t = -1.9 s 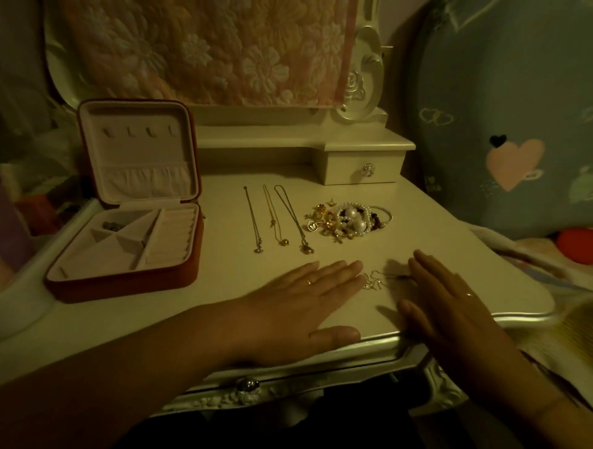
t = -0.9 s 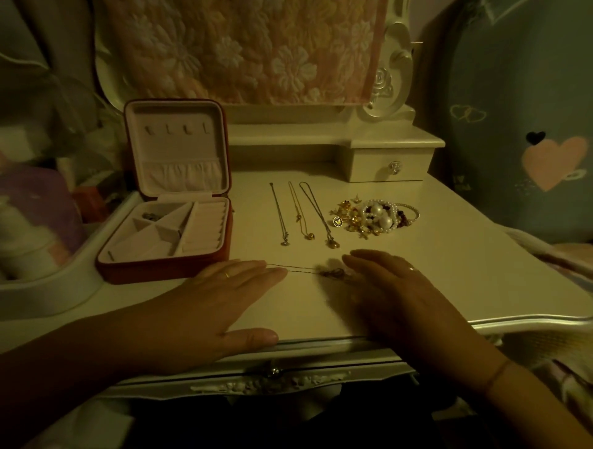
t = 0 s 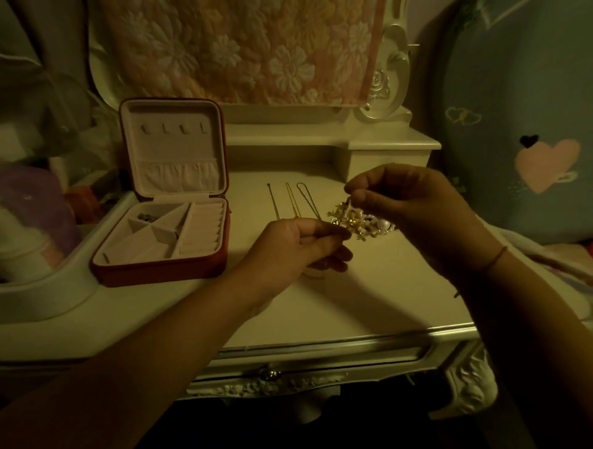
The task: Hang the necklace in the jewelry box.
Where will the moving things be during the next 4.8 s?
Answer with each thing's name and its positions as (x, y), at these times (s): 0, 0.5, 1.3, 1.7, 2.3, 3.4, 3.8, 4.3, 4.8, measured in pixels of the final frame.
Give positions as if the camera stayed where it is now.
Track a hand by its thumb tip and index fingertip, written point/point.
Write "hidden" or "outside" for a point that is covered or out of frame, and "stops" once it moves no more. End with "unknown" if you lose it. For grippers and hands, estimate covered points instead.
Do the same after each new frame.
silver necklace with round pendant: (339, 222) (349, 207) (373, 201) (339, 262) (272, 253) (270, 240) (263, 230) stops
left hand: (336, 236)/(349, 232) (318, 231)/(333, 233) (278, 207)/(281, 221) (276, 216)/(282, 225) (246, 187)/(242, 184) (287, 204)/(269, 193) (292, 201)/(264, 190) (292, 203)/(261, 184) (293, 202)/(261, 185)
right hand: (355, 196)/(348, 189) (402, 171)/(395, 162) (482, 170)/(479, 162) (406, 200)/(403, 192) (295, 306)/(284, 295) (254, 319)/(254, 251) (233, 301)/(247, 240) (219, 290)/(242, 234) (221, 288)/(242, 234)

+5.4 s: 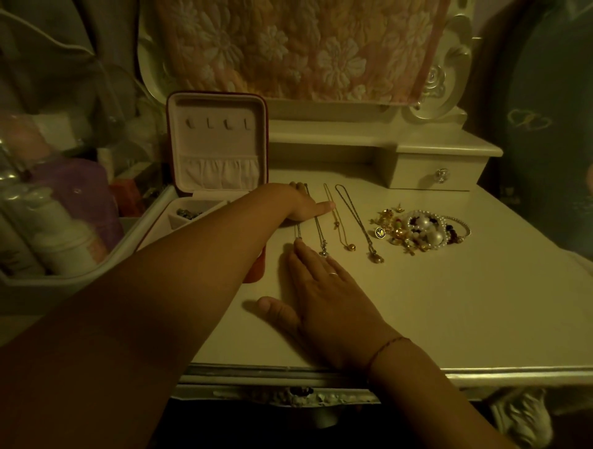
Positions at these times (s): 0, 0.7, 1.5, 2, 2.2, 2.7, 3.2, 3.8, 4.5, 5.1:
red jewelry box with pink lining: (213, 191) (213, 191) (213, 191) (212, 191) (212, 192) (241, 210) (242, 225) (240, 221) (241, 219) (244, 219)
silver necklace with round pendant: (298, 230) (295, 227) (294, 209) (294, 209) (294, 209) (294, 209) (294, 209) (299, 218) (308, 191) (218, 127)
left hand: (332, 206)/(299, 183) (324, 194)/(301, 157) (252, 255)/(265, 222) (223, 267)/(224, 246) (221, 269)/(223, 247) (226, 206)/(208, 164) (199, 173)/(205, 174) (198, 184)/(210, 183) (195, 176)/(196, 170) (235, 129)/(245, 131)
right hand: (262, 302)/(283, 239) (263, 290)/(288, 229) (273, 281)/(289, 227) (231, 276)/(240, 257) (238, 275)/(246, 258) (304, 247)/(308, 250) (305, 185)/(306, 183) (292, 180)/(297, 183) (319, 146)/(315, 153) (226, 107)/(226, 120)

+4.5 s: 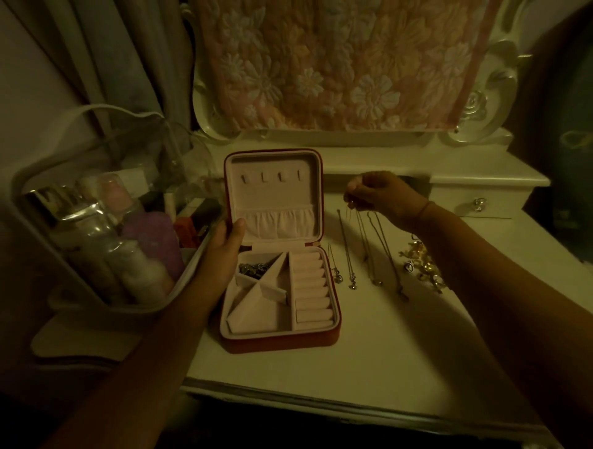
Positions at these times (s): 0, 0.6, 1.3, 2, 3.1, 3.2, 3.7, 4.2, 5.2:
silver necklace with round pendant: (335, 244) (269, 222) (250, 183) (247, 184) (271, 214) (267, 215) (267, 206) (258, 208) (242, 199)
left hand: (240, 215)/(241, 206) (275, 187)/(283, 186) (241, 174)/(240, 180) (240, 172)/(232, 183) (248, 183)/(242, 177) (255, 188)/(229, 176) (267, 218)/(263, 205) (261, 212)/(260, 217) (246, 206)/(265, 215)
right hand: (350, 185)/(345, 192) (267, 168)/(267, 179) (265, 168)/(263, 173) (267, 167)/(270, 178) (298, 237)/(300, 241) (294, 239)/(298, 246) (305, 224)/(306, 236) (296, 212)/(293, 225) (281, 178)/(267, 178)

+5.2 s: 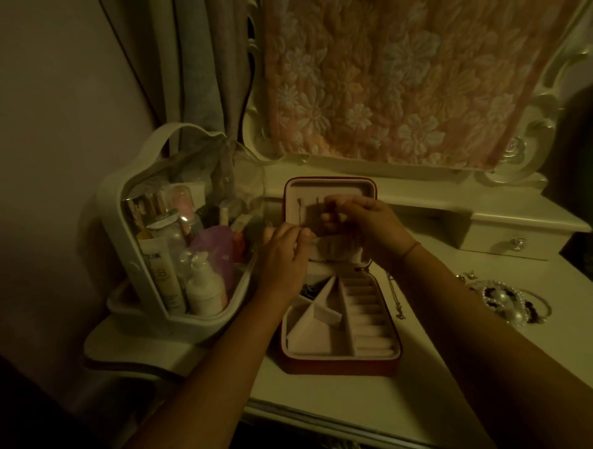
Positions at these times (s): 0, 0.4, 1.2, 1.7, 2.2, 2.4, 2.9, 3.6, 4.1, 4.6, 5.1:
silver necklace with small pendant: (394, 294) (394, 294) (391, 281) (418, 269) (414, 273) (416, 272) (408, 269) (414, 281) (400, 255) (407, 241) (337, 200)
left hand: (304, 228)/(314, 237) (314, 232)/(317, 238) (312, 231)/(312, 238) (353, 227)/(359, 231) (372, 234)/(383, 235) (373, 232)/(383, 233) (368, 230)/(371, 243) (353, 221)/(365, 226) (315, 203)/(326, 216) (323, 181)/(330, 193) (309, 190)/(304, 195)
right hand: (339, 203)/(325, 203) (407, 235)/(406, 236) (375, 233)/(381, 236) (392, 212)/(390, 222) (387, 225)/(379, 239) (390, 225)/(383, 237) (382, 227)/(376, 237) (375, 237)/(370, 245) (375, 227)/(372, 240) (387, 200)/(376, 200) (341, 192)/(341, 202)

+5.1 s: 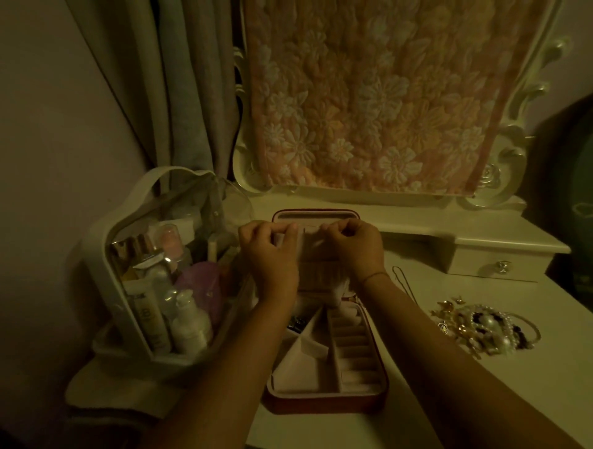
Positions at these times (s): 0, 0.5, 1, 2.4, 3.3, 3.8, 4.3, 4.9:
silver necklace with small pendant: (317, 235) (309, 231) (309, 242) (324, 274) (305, 254) stops
thin gold necklace with pendant: (409, 331) (409, 331) (409, 331) (409, 331) (409, 331) (409, 331) (403, 314) (401, 311)
left hand: (293, 223)/(289, 228) (292, 220)/(288, 229) (295, 234)/(289, 244) (303, 264)/(297, 264) (291, 252)/(293, 249) (308, 255)/(305, 250) (359, 303)/(362, 298) (366, 314)/(369, 308)
right hand: (325, 224)/(325, 234) (324, 219)/(324, 229) (323, 233)/(327, 246) (347, 282)/(338, 302) (312, 243)/(306, 250) (418, 261)/(416, 265) (380, 261)/(387, 266) (391, 267)/(391, 268)

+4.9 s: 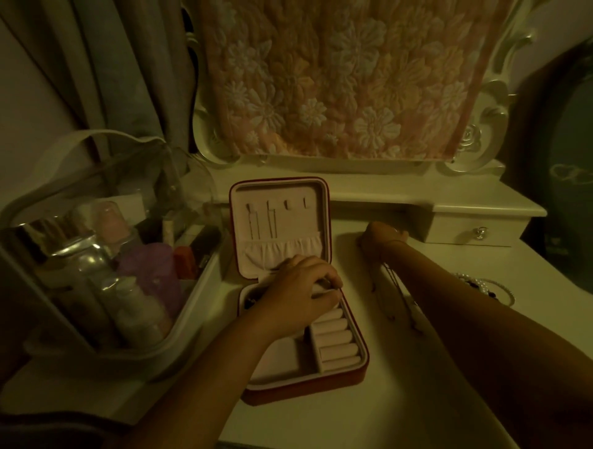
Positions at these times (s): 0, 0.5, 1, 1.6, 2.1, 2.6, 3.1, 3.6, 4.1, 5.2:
thin gold necklace with pendant: (375, 285) (376, 312) (375, 350) (386, 340) (393, 328) (347, 282) (277, 208) (276, 220) (274, 250) (270, 251)
left hand: (340, 290)/(343, 283) (340, 245)/(344, 233) (357, 247)/(362, 243) (344, 235)/(348, 235) (328, 233)/(336, 232) (295, 223)/(292, 222) (278, 187)/(277, 197) (281, 209)/(282, 221) (289, 231)/(289, 226) (276, 232)/(275, 242)
right hand: (368, 238)/(369, 239) (359, 221)/(359, 235) (350, 227)/(352, 245) (351, 267)/(340, 264) (357, 240)/(350, 248) (322, 229)/(323, 236) (308, 189)/(309, 198) (307, 208)/(309, 213) (297, 276)/(297, 287) (306, 261)/(307, 266)

